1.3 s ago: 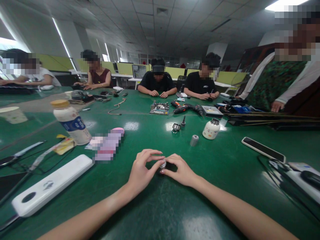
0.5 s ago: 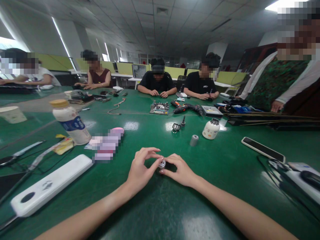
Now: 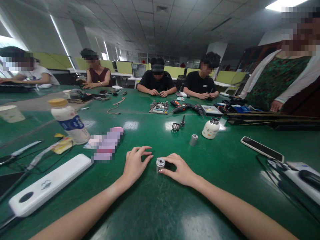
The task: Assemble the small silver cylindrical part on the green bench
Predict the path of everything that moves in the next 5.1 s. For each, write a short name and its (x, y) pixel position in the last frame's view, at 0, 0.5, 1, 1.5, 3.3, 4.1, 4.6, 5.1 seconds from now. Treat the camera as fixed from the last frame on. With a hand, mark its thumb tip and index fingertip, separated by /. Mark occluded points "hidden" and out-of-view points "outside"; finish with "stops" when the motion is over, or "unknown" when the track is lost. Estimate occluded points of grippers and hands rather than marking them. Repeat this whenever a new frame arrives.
left hand: (152, 155)/(152, 149) (160, 159)/(159, 154) (161, 162)/(163, 154) (161, 160)/(159, 151) (150, 144)/(145, 135) (159, 158)/(155, 154) (160, 162)/(159, 154) (151, 153)/(150, 149)

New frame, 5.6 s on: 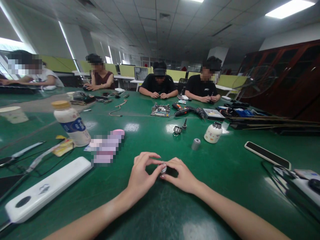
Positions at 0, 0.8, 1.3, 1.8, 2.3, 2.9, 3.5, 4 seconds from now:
left hand: (163, 165)/(161, 162) (149, 156)/(148, 152) (163, 166)/(162, 159) (161, 166)/(161, 153) (152, 155)/(148, 146) (163, 164)/(163, 156) (160, 162)/(162, 151) (162, 162)/(161, 148)

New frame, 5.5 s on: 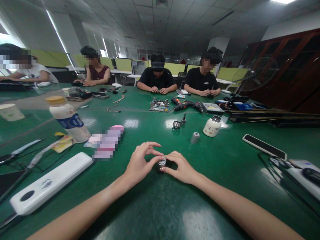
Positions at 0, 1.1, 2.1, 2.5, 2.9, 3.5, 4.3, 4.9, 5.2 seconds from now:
left hand: (162, 155)/(160, 148) (164, 158)/(161, 147) (156, 149)/(153, 139) (154, 150)/(153, 144) (163, 158)/(161, 150) (163, 159)/(162, 149) (153, 155)/(154, 151) (162, 159)/(162, 154) (163, 161)/(164, 153)

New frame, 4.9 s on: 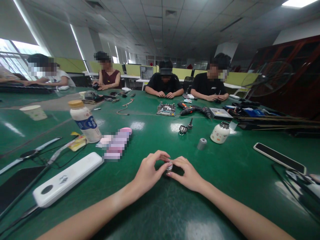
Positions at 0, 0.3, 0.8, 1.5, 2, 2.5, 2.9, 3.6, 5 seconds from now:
left hand: (169, 164)/(169, 159) (170, 165)/(171, 157) (166, 157)/(164, 150) (167, 161)/(165, 156) (168, 165)/(169, 158) (169, 164)/(168, 156) (169, 164)/(168, 157) (161, 160)/(161, 155) (169, 162)/(166, 155)

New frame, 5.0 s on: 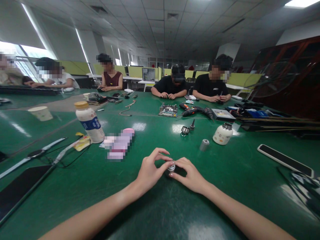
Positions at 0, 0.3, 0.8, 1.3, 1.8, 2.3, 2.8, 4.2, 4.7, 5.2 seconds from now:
left hand: (172, 162)/(169, 156) (173, 164)/(172, 158) (172, 163)/(171, 155) (164, 160)/(164, 156) (171, 162)/(167, 156) (171, 165)/(172, 157) (164, 159)/(163, 155) (172, 162)/(171, 155) (165, 160)/(165, 153) (172, 163)/(169, 156)

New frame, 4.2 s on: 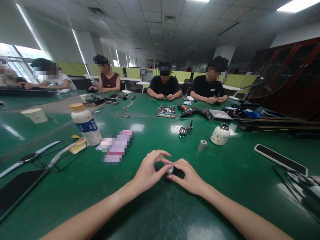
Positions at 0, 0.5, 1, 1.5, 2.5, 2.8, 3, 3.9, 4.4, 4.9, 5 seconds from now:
left hand: (170, 164)/(169, 156) (163, 161)/(163, 155) (170, 165)/(167, 158) (170, 167)/(170, 159) (168, 162)/(168, 156) (162, 162)/(163, 157) (162, 163)/(163, 157) (169, 166)/(171, 159) (170, 166)/(170, 158) (164, 159)/(163, 154) (162, 160)/(162, 155)

